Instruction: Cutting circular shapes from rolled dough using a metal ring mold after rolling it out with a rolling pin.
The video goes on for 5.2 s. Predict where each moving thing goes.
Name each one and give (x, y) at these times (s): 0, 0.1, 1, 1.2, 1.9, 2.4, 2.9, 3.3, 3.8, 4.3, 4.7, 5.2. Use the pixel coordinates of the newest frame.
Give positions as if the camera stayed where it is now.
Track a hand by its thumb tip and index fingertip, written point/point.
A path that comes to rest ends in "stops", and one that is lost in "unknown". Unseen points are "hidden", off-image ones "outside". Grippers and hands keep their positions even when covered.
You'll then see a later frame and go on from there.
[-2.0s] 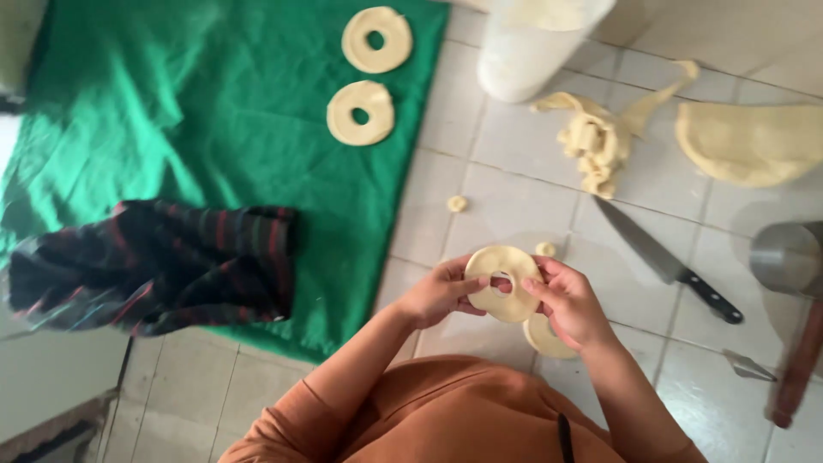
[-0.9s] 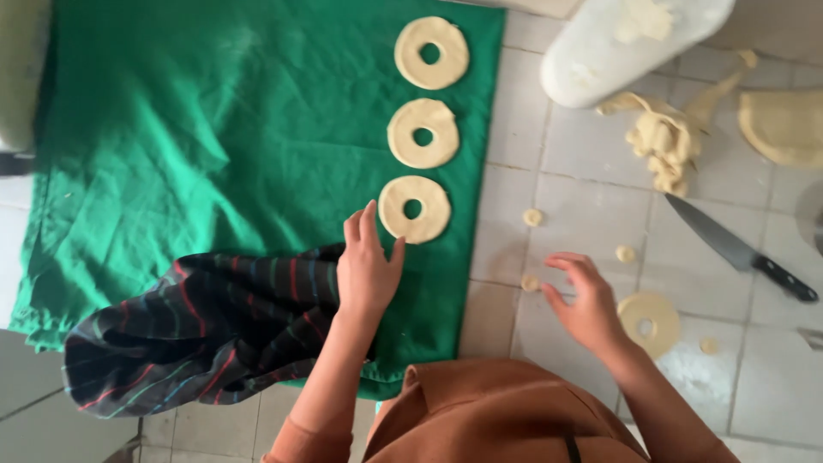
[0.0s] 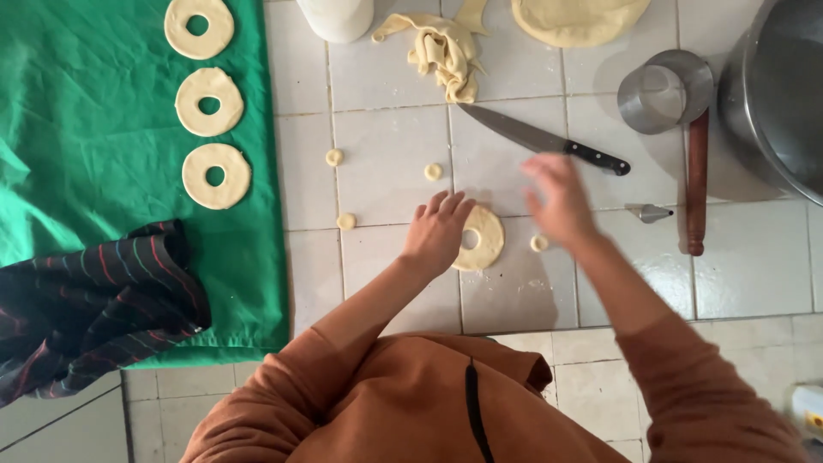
dough ring: (473, 238) (473, 238) (473, 238) (474, 244) (472, 247) (468, 245) (460, 248) (365, 246) (230, 139) (180, 33) (153, 18) (107, 19)
left hand: (451, 230)/(468, 199) (460, 237)/(473, 200) (456, 214)/(459, 197) (455, 224)/(459, 203) (458, 230)/(457, 203) (457, 240)/(457, 228) (453, 266)/(449, 257) (350, 225)/(370, 216) (220, 114)/(234, 107) (164, 16)/(163, 1) (153, 14)/outside (206, 156)/(196, 137)
right hand: (528, 189)/(524, 167) (498, 212)/(494, 186) (491, 210)/(487, 186) (484, 217)/(476, 197) (467, 225)/(468, 218) (475, 237)/(474, 226) (488, 241)/(481, 234) (407, 223)/(398, 211) (247, 130)/(244, 118) (194, 12)/outside (171, 16)/outside (536, 159)/(537, 136)

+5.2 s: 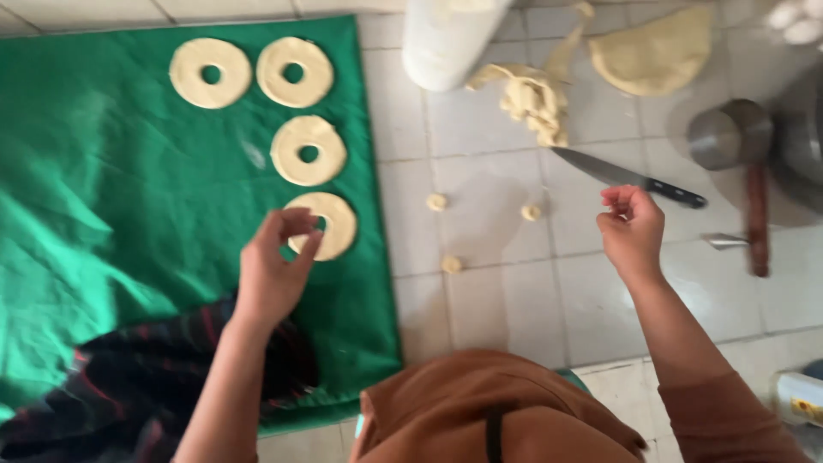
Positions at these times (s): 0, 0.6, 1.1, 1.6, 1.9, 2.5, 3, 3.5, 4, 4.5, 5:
small dough round: (451, 264) hidden hidden (356, 275) (324, 285) (325, 295) stops
small dough round: (531, 212) (531, 212) (531, 212) (488, 214) (494, 211) (456, 237) (338, 269) stops
small dough round: (436, 202) (436, 202) (436, 202) (436, 202) (436, 202) (436, 202) (421, 205) (409, 208) (406, 209) (319, 175) (325, 180)
left hand: (313, 231)/(302, 212) (430, 286)/(413, 253) (410, 261)/(400, 251) (380, 275)/(365, 267) (333, 284)/(317, 276) (328, 299)/(304, 291) (328, 310)/(306, 298) (355, 263)/(325, 229) (342, 270)/(338, 262) (355, 320)/(340, 304) (309, 175)/(282, 147)
right hand: (602, 216)/(604, 197) (595, 293)/(599, 270) (595, 274)/(603, 257) (484, 223)/(480, 200) (492, 216)/(487, 199) (459, 237)/(460, 228) (381, 217)/(383, 196) (412, 212)/(408, 194) (407, 217)/(412, 210) (388, 189)/(384, 172) (604, 250)/(610, 244)

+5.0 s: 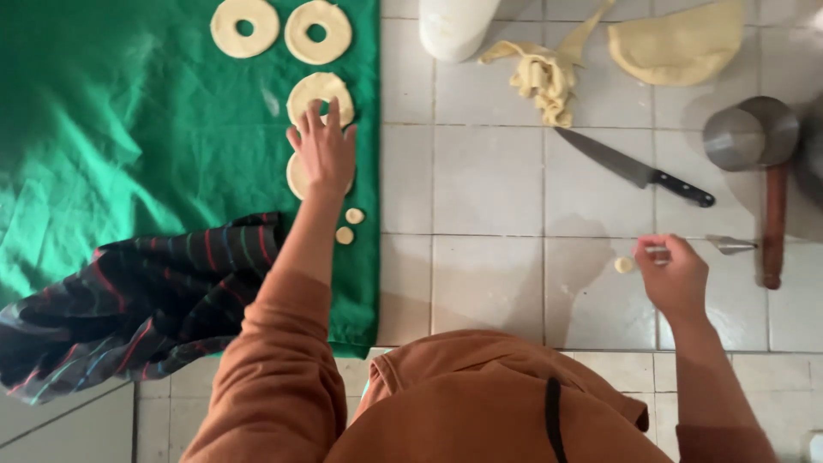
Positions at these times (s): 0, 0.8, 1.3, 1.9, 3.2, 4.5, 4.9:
small dough round: (624, 265) (624, 265) (624, 265) (624, 265) (635, 285) (343, 216) (322, 231)
black-handled kitchen knife: (635, 171) (635, 171) (635, 171) (635, 171) (671, 323) (585, 266) (647, 265)
left hand: (354, 131)/(334, 100) (381, 155)/(372, 136) (334, 221)/(320, 208) (463, 277)/(466, 260) (532, 290)/(538, 279) (339, 213)/(334, 212) (339, 232)/(318, 228)
right hand: (636, 247)/(643, 243) (638, 281)/(660, 256) (624, 280)/(630, 268) (661, 234)/(686, 216) (683, 356)/(692, 342) (603, 294)/(616, 282) (654, 297)/(670, 287)

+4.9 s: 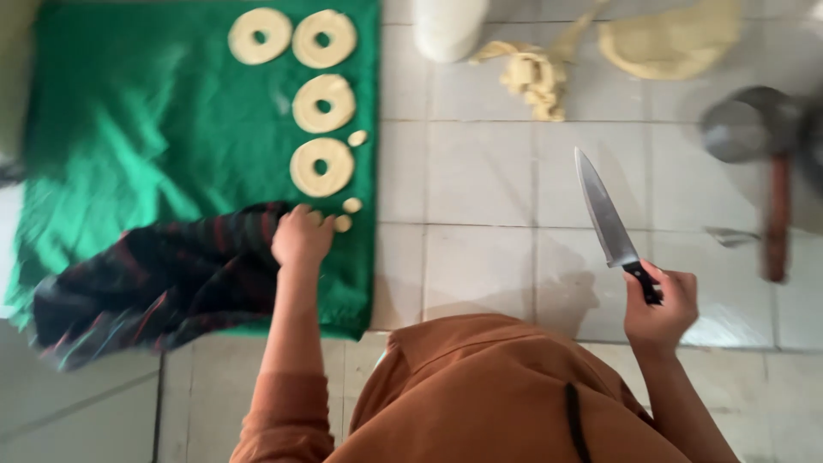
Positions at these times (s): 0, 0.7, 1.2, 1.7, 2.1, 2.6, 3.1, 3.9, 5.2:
black-handled kitchen knife: (619, 242) outside (690, 164) stops
flat dough sheet: (669, 42) (669, 42) (674, 40) (681, 54) (578, 269) (527, 193) (526, 208) stops
pile of dough scraps: (535, 76) (535, 76) (535, 76) (535, 76) (535, 76) (535, 76) (524, 66) (627, 66) (627, 66)
wooden rolling pin: (778, 203) (778, 203) (778, 203) (778, 203) (778, 203) (778, 203) (778, 203) (778, 203) (519, 194)
left hand: (332, 218)/(313, 216) (603, 183)/(593, 157) (646, 31)/(620, 1) (653, 62)/(623, 71) (559, 234)/(582, 248) (521, 238)/(525, 238) (474, 295)/(476, 296) (535, 276)/(519, 249) (454, 147)/(438, 113)
right hand: (629, 274)/(643, 263) (708, 314)/(735, 309) (751, 314)/(785, 310) (683, 168)/(616, 169) (606, 236)/(582, 234) (559, 237)/(554, 230) (511, 111)/(564, 32) (790, 202)/(791, 193) (568, 149)/(593, 107)

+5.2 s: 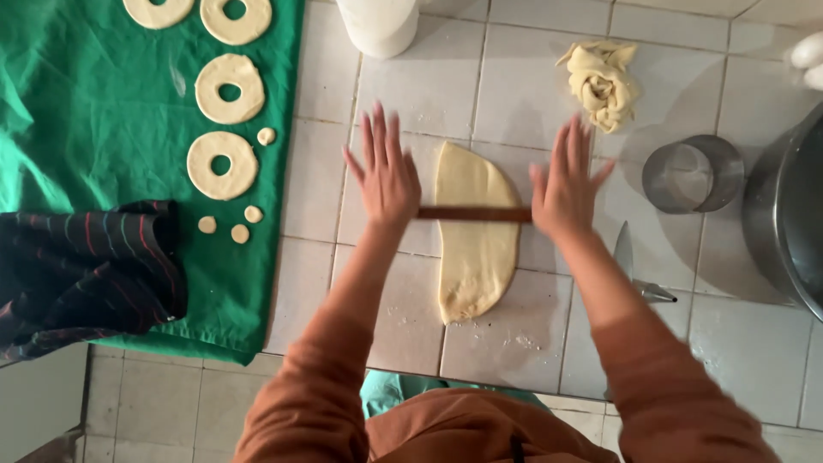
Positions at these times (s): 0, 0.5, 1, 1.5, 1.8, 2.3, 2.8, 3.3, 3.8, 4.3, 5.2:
wooden rolling pin: (473, 213) (477, 243) (471, 228) (471, 164) (471, 198) (479, 193) (474, 119) (469, 127) (463, 126) (466, 107) (462, 105)
left hand: (407, 153)/(391, 113) (430, 212)/(404, 167) (414, 254)/(397, 215) (443, 148)/(378, 88) (453, 235)/(399, 168) (462, 228)/(403, 154) (419, 69)/(434, 55) (420, 88)/(430, 63) (432, 91)/(416, 48) (453, 77)/(427, 28) (403, 29)/(403, 29)
right hand: (533, 169)/(565, 127) (518, 223)/(547, 176) (533, 257)/(541, 221) (508, 137)/(540, 85) (511, 209)/(539, 154) (504, 218)/(544, 149) (498, 57)/(529, 11) (494, 101)/(512, 66) (485, 104)/(512, 59) (478, 74)/(498, 23) unknown

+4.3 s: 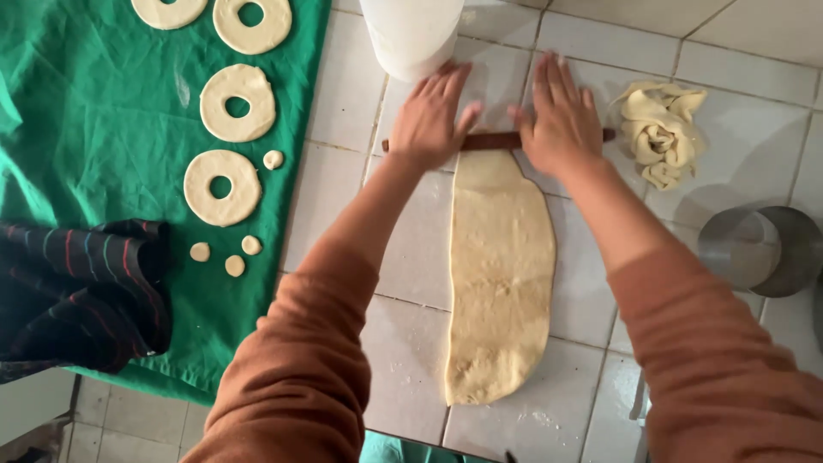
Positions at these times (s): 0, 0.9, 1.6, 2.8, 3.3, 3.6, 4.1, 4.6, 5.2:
wooden rolling pin: (496, 140) (493, 139) (486, 162) (485, 243) (482, 264) (489, 289) (477, 313) (480, 382) (480, 419)
left hand: (486, 112)/(462, 57) (437, 57)/(437, 57) (445, 168)/(415, 122) (452, 245)/(425, 196) (438, 222)/(414, 173) (441, 244)/(408, 197) (447, 297)/(411, 250) (446, 364)/(414, 311) (450, 386)/(421, 334)

